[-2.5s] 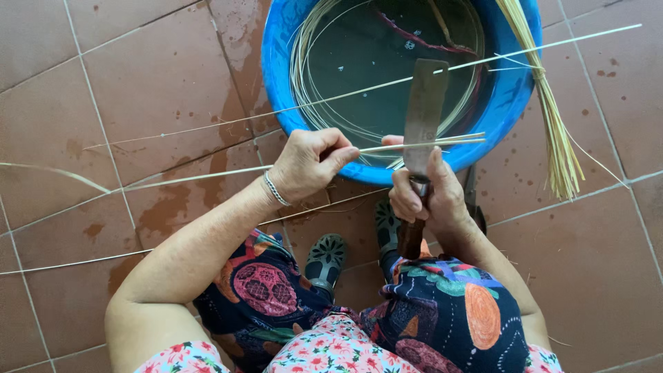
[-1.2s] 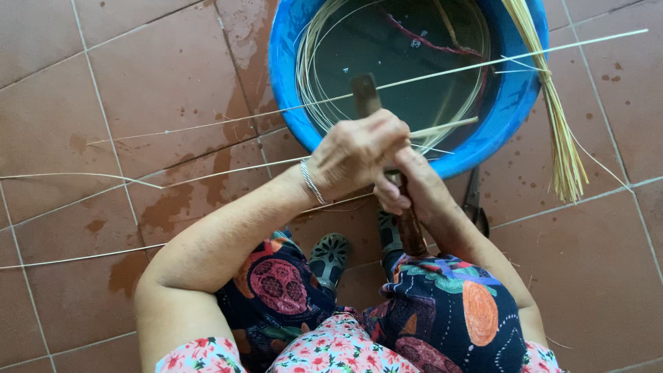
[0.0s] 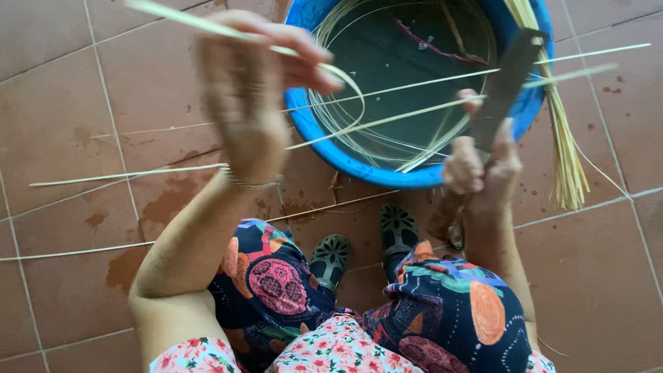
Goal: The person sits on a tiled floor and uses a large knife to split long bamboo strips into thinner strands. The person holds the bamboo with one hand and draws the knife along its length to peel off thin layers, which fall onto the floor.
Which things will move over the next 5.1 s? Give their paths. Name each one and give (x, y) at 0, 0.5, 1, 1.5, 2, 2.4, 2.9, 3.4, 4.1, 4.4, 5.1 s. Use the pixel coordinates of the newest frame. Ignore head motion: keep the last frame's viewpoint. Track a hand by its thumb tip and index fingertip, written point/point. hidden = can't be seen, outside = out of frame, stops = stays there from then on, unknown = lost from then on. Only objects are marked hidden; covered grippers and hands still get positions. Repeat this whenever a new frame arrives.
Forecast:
large knife with wooden handle: (487, 130) (470, 144) (398, 186) (408, 153) (464, 141) (456, 143) (415, 189) (432, 160) (398, 324) (434, 216) (489, 128)
long bamboo strip: (347, 128) (366, 161) (397, 143) (409, 124) (355, 151) (365, 161) (402, 133) (382, 147) (312, 289) (364, 225) (338, 140)
left hand: (248, 46)/(267, 43) (394, 63)/(398, 61) (429, 101)/(412, 63) (396, 123)/(390, 120) (223, 108)/(234, 109) (266, 87)/(281, 87) (414, 98)/(396, 21) (365, 146)/(367, 142) (287, 261)/(291, 233) (341, 214)/(324, 200) (335, 147)/(301, 136)
right hand: (515, 121)/(466, 102) (501, 134)/(455, 112) (397, 151)/(385, 165) (420, 127)/(397, 141) (487, 122)/(452, 122) (483, 125)/(435, 120) (414, 139)/(387, 150) (464, 163)/(411, 149) (419, 331)/(378, 314) (476, 226)/(403, 222) (523, 119)/(470, 104)

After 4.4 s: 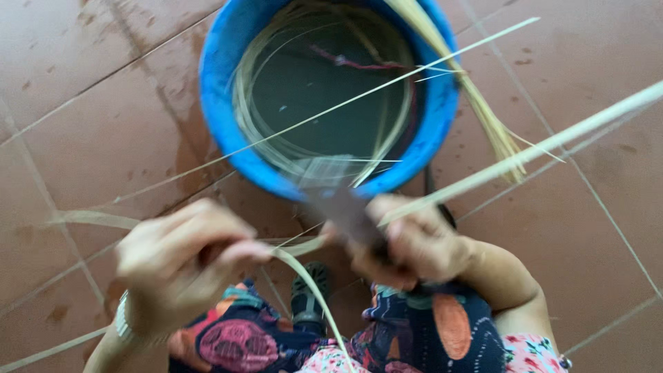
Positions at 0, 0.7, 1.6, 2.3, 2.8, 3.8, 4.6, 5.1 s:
large knife with wooden handle: (357, 223) (405, 116) (410, 96) (427, 89) (328, 162) (344, 149) (342, 163) (348, 166)
long bamboo strip: (290, 251) (263, 164) (267, 145) (264, 135) (311, 144) (300, 142) (333, 143) (349, 138)
left hand: (267, 245)/(246, 235) (260, 172)/(225, 169) (242, 152)/(241, 151) (250, 141)/(242, 142) (308, 145)/(290, 146) (277, 150)/(273, 148) (296, 159)/(293, 158) (304, 163)/(303, 163)
right hand: (394, 225)/(333, 235) (431, 101)/(383, 97) (430, 78)/(396, 79) (444, 77)/(401, 68) (331, 141)/(311, 148) (347, 126)/(324, 131) (349, 143)/(316, 144) (357, 143)/(314, 155)

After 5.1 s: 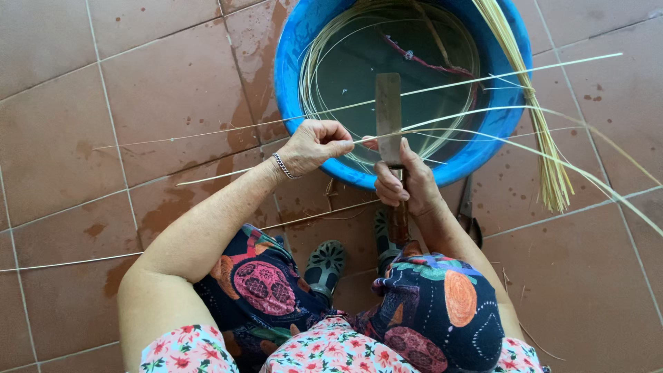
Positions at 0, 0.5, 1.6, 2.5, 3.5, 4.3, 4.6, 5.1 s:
large knife with wooden handle: (393, 155) (381, 158) (387, 159) (387, 157) (356, 195) (410, 163) (477, 142) (471, 68)
long bamboo strip: (399, 132) (404, 133) (408, 131) (419, 127) (433, 133) (402, 96) (397, 101) (420, 44)
left hand: (350, 146)/(349, 147) (353, 148)/(349, 149) (347, 141)/(336, 149) (335, 138)/(319, 145) (351, 137)/(348, 133) (257, 100)/(258, 97) (211, 104)/(212, 101) (211, 79)/(213, 69)
right hand: (408, 136)/(364, 139) (396, 141)/(359, 145) (399, 141)/(370, 142) (400, 139)/(367, 134) (344, 166)/(344, 185) (421, 155)/(391, 150) (504, 129)/(470, 117) (497, 34)/(456, 44)

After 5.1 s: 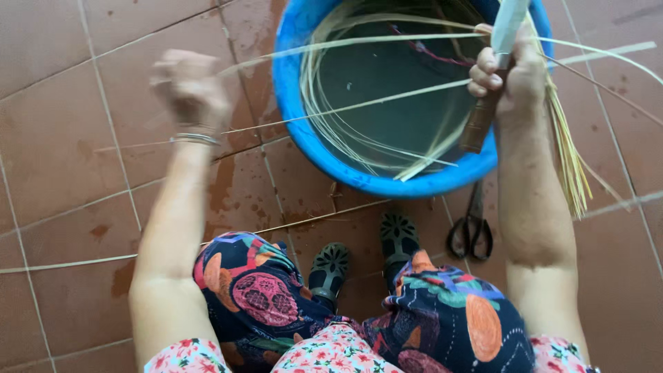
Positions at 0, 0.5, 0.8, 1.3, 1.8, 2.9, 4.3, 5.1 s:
large knife with wooden handle: (498, 62) (454, 49) (441, 69) (515, 131) (495, 155) (413, 161) (406, 172) (404, 177)
long bamboo strip: (440, 36) (418, 39) (419, 61) (413, 61) stops
long bamboo strip: (378, 100) (358, 111) (339, 130) (301, 131) (286, 157) (196, 203) (183, 208) (184, 208)
left hand: (210, 82)/(212, 71) (341, 120)/(340, 113) (294, 125)/(290, 126) (221, 140)/(221, 139) (184, 165)/(181, 164) (363, 158)/(368, 150) (375, 157)/(372, 158) (377, 162)/(371, 164)
right hand: (530, 24)/(481, 35) (471, 12)/(433, 30) (455, 36)/(430, 59) (548, 116)/(479, 110) (524, 133)/(476, 124) (430, 155)/(397, 130) (425, 161)/(383, 153) (422, 166)/(385, 166)

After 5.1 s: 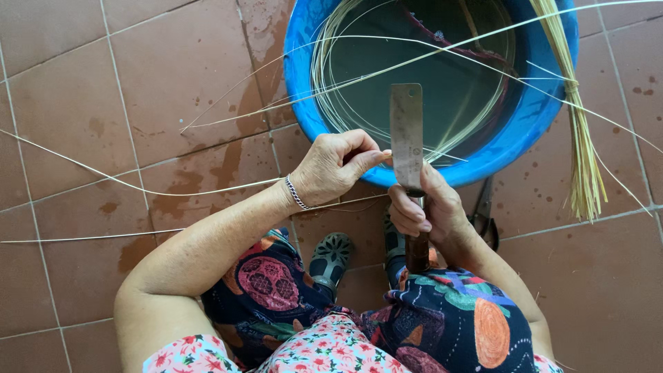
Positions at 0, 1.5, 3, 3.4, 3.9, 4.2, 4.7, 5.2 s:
large knife with wooden handle: (410, 174) (409, 171) (415, 165) (413, 167) (405, 170) (410, 168) (418, 161) (413, 173)
long bamboo strip: (186, 194) (185, 200) (198, 195) (200, 207) (206, 208) (216, 195) (215, 190) (216, 154)
left hand: (383, 157)/(377, 160) (384, 157)/(383, 158) (381, 159)/(371, 162) (388, 164)/(373, 169) (389, 165)/(380, 167) (380, 156)/(378, 137) (384, 152)/(382, 143) (379, 175)/(379, 170)
right hand: (429, 163)/(392, 161) (430, 160)/(395, 158) (433, 147)/(395, 154) (435, 151)/(389, 165) (428, 160)/(385, 171) (435, 160)/(394, 157) (442, 147)/(401, 150) (441, 172)/(394, 170)

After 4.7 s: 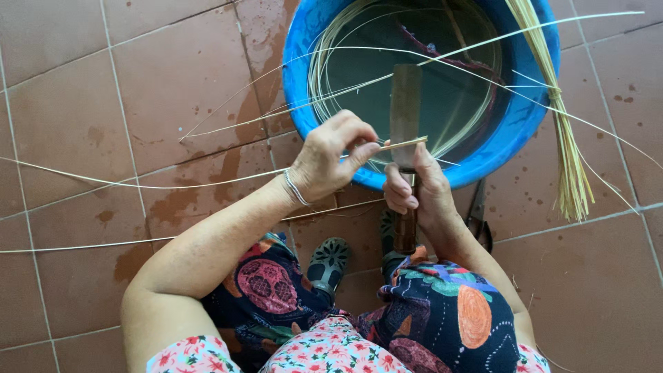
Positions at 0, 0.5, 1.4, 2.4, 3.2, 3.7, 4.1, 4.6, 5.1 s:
large knife with wooden handle: (405, 157) (398, 165) hidden (425, 198) (435, 102) (434, 95) (446, 87) (509, 118) (377, 135)
long bamboo strip: (212, 184) (213, 148) (239, 101) (179, 143) (207, 157) (212, 153) (258, 146) (309, 117) (342, 131)
left hand: (372, 148)/(371, 140) (368, 169)/(368, 165) (309, 266)/(322, 239) (300, 208)/(255, 199) (317, 176)/(280, 169) (314, 155)/(287, 151) (301, 142)/(277, 144) (311, 118)/(298, 122) (334, 132)/(323, 132)
right hand: (427, 143)/(389, 148) (423, 163)/(381, 164) (395, 274)/(361, 275) (460, 200)/(405, 204) (456, 105)/(414, 106) (454, 88)/(417, 92) (466, 73)/(431, 79) (526, 106)/(446, 76) (395, 122)/(359, 132)

